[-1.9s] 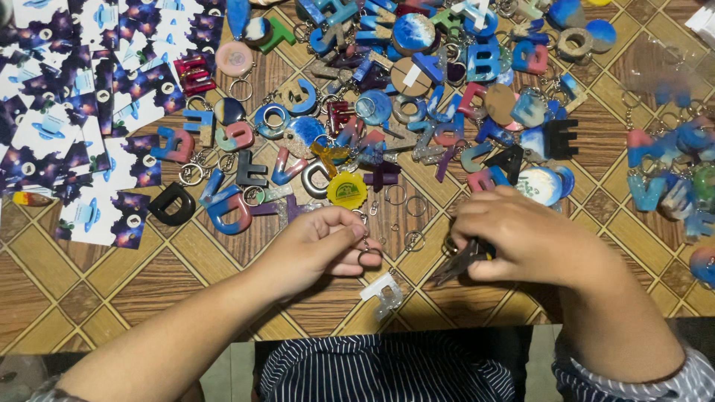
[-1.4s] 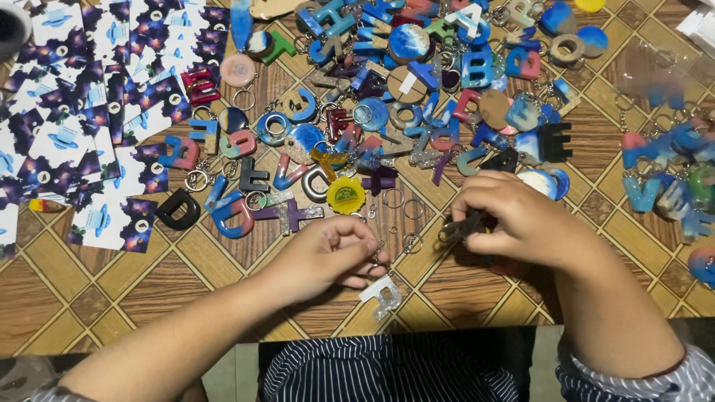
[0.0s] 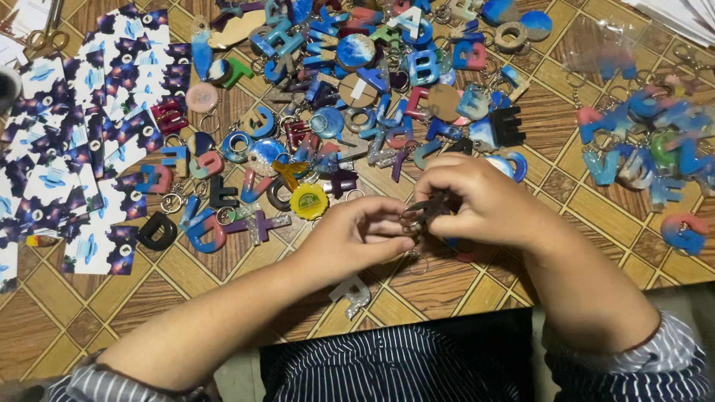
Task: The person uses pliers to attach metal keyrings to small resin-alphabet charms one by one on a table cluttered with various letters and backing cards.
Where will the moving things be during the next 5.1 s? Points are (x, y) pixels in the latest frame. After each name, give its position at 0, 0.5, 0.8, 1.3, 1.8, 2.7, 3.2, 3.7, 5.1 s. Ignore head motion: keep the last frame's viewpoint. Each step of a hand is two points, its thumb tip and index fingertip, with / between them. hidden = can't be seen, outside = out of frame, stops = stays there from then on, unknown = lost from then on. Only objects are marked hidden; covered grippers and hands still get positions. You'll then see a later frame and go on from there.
needle-nose pliers: (433, 208) (426, 220) (422, 219) (418, 222) (411, 225) (403, 244) (396, 267) (395, 270) (395, 252)
metal keyring with chain: (410, 222) (397, 224) (393, 224) (389, 227) (383, 236) (371, 236) (379, 231) (378, 236) (369, 238)
left hand: (408, 247)/(410, 211) (380, 237)/(377, 218) (374, 240)/(373, 221) (373, 243)/(370, 226) (377, 251)/(378, 236) (371, 249)/(362, 226) (368, 245)/(363, 232) (366, 242)/(356, 231) (371, 247)/(361, 234)
right hand: (430, 217)/(428, 206) (408, 230)/(411, 222) (398, 225)/(410, 219) (395, 232)/(405, 225) (402, 235)/(395, 223) (372, 246)/(373, 237) (388, 232)/(376, 236) (389, 233)/(375, 239) (365, 243)/(372, 241)

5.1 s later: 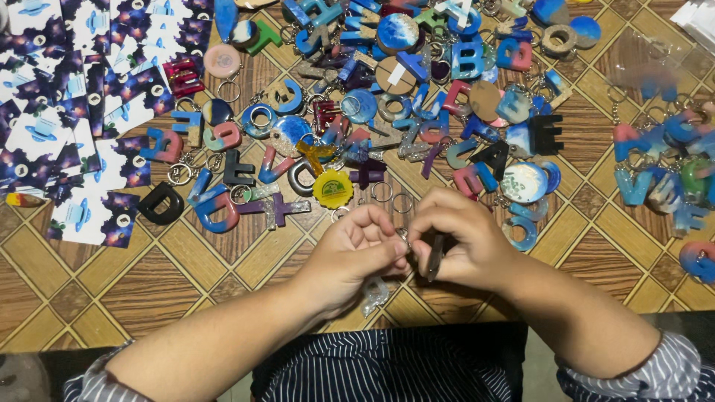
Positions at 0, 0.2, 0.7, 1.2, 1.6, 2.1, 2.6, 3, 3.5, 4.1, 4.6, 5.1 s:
needle-nose pliers: (435, 256) (439, 261) (435, 259) (434, 263) (450, 267) (436, 264) (445, 240) (431, 277) (424, 266) (421, 259) (444, 272) (422, 258)
metal keyring with chain: (404, 238) (403, 238) (404, 238) (402, 239) (407, 258) (403, 242) (410, 230) (400, 239) (403, 226) (403, 227) (408, 243) (407, 224)
left hand: (403, 247)/(392, 232) (402, 243)/(388, 229) (400, 241)/(389, 228) (405, 247)/(392, 232) (407, 269)/(401, 244) (398, 255)/(400, 230) (402, 243)/(398, 224) (401, 249)/(395, 229) (393, 237)/(384, 214) (397, 241)/(387, 223) (391, 243)/(386, 220) (394, 235)/(383, 216)
right hand: (404, 243)/(409, 242) (405, 250)/(411, 244) (404, 244)/(410, 241) (405, 243)/(410, 244) (420, 252)/(411, 248) (411, 246)/(411, 234) (418, 222)/(422, 213) (412, 258)/(407, 246) (405, 243)/(411, 231) (400, 242)/(407, 233) (410, 263)/(407, 253) (399, 243)/(409, 237)

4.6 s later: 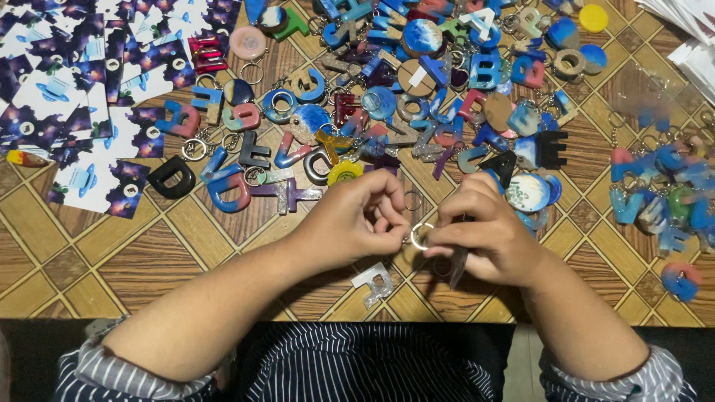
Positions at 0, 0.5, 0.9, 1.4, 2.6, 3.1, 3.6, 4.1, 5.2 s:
needle-nose pliers: (458, 264) (435, 251) (445, 243) (447, 237) (452, 262) (447, 258) (448, 273) (448, 263) (476, 219)
metal keyring with chain: (422, 236) (420, 218) (438, 222) hidden (439, 222) stops
small metal chain link: hidden hidden hidden hidden hidden hidden (434, 255) (426, 242) (424, 232)
left hand: (406, 234)/(404, 211) (409, 227)/(399, 207) (398, 213)/(401, 201) (412, 227)/(407, 212) (407, 248)/(411, 244) (402, 252)/(409, 250) (382, 182)/(391, 175) (415, 235)/(436, 209) (415, 249)/(431, 215)
right hand: (426, 253)/(422, 243) (413, 235)/(423, 230) (451, 237)/(443, 228) (420, 234)/(425, 214) (463, 266)/(451, 256) (467, 268)/(451, 247) (463, 282)/(446, 258) (434, 257)/(442, 244) (452, 227)/(451, 216)

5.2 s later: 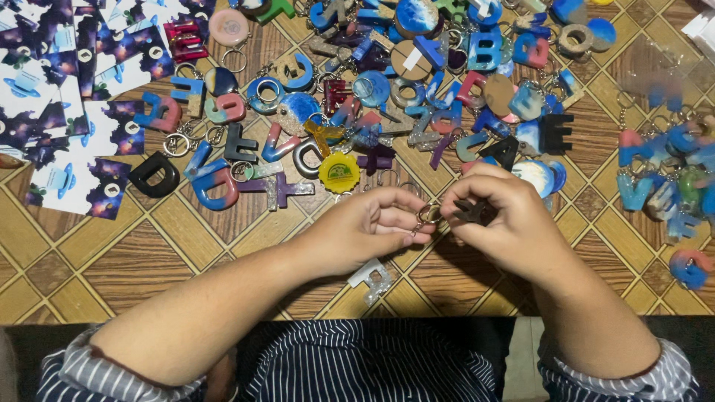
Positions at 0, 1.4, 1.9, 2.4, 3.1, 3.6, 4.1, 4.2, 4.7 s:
needle-nose pliers: (474, 212) (469, 212) (447, 238) (419, 279) (460, 224) (465, 220) (472, 224) (472, 225) (462, 236)
small metal chain link: (420, 224) (421, 238) (395, 184) (384, 165) (414, 219) (423, 223) stops
left hand: (410, 245)/(426, 208) (415, 249)/(427, 223) (386, 185)/(390, 173) (376, 167)/(383, 152) (401, 224)/(413, 200) (415, 233)/(416, 202) (413, 233)/(414, 201) stops
right hand: (449, 221)/(447, 209) (447, 226)/(443, 212) (456, 250)/(455, 235) (411, 270)/(410, 256) (425, 226)/(422, 223) (424, 225)/(420, 222) (432, 225)/(427, 219) (428, 229)/(426, 221) (421, 231)/(422, 224)

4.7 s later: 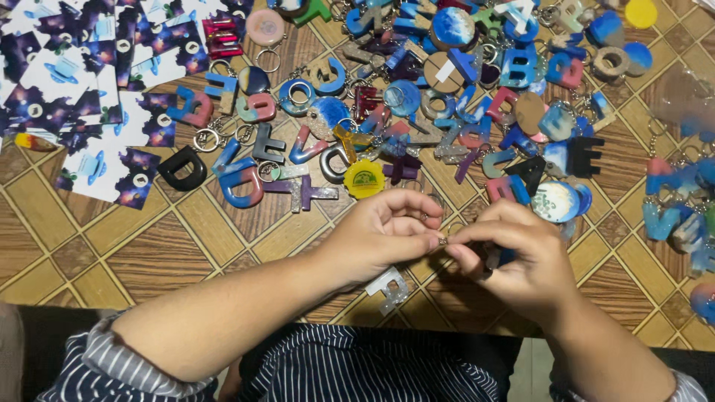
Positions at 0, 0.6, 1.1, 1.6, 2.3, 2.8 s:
needle-nose pliers: (492, 257) (494, 249) (501, 243) (490, 245) (470, 231) (454, 234)
small metal chain link: (442, 240) (442, 237) (448, 243) (444, 247) (422, 206) (420, 212)
left hand: (435, 249)/(437, 215) (440, 244)/(438, 214) (438, 248)/(436, 218) (439, 256)/(440, 224) (416, 217)/(415, 199) (410, 221)/(415, 204)
right hand: (450, 248)/(451, 242) (446, 245)/(449, 238) (455, 249)/(453, 248) (449, 253)/(449, 248) (476, 257)/(453, 208) (465, 251)/(444, 212)

